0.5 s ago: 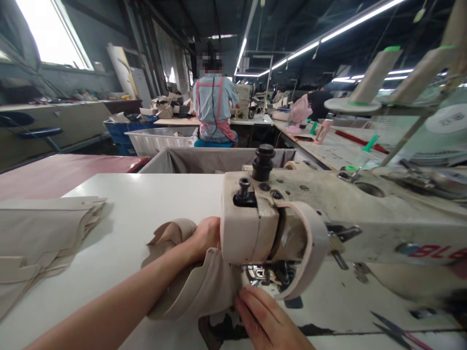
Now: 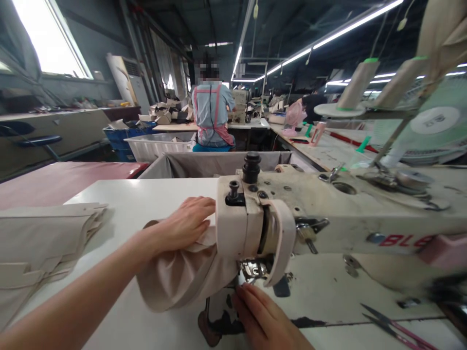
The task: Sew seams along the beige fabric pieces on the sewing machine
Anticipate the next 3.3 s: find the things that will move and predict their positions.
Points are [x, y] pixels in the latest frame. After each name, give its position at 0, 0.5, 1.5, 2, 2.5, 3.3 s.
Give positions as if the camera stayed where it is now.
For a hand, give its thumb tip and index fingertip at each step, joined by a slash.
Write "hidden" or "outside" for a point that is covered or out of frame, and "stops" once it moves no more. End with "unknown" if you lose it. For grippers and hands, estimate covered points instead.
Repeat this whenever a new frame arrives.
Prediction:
beige fabric piece: [188, 270] outside outside outside outside outside
right hand: [251, 319]/[234, 300] [231, 349]/[234, 299] unknown

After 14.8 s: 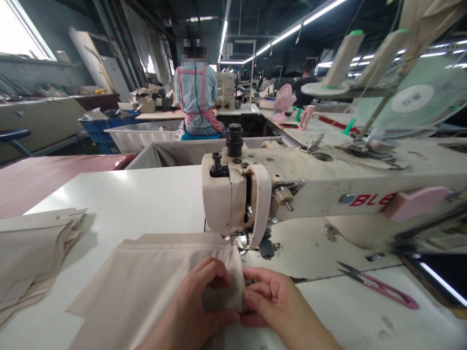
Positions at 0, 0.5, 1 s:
left hand: [234, 313]/[225, 295] [242, 322]/[247, 316] [240, 322]/[249, 312]
right hand: [238, 294]/[233, 278] [232, 309]/[230, 317] [233, 316]/[239, 332]

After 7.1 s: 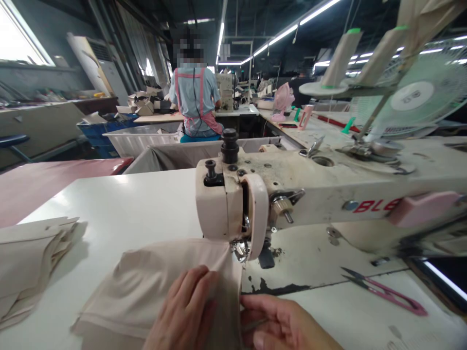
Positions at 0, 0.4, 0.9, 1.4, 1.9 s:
left hand: [207, 302]/[221, 281] [227, 271]/[235, 266] [240, 268]/[242, 273] [237, 266]/[237, 268] [235, 266]/[231, 273]
right hand: [247, 337]/[231, 300] [236, 283]/[231, 291] [242, 276]/[238, 285] [244, 277]/[247, 295] [244, 273]/[240, 285]

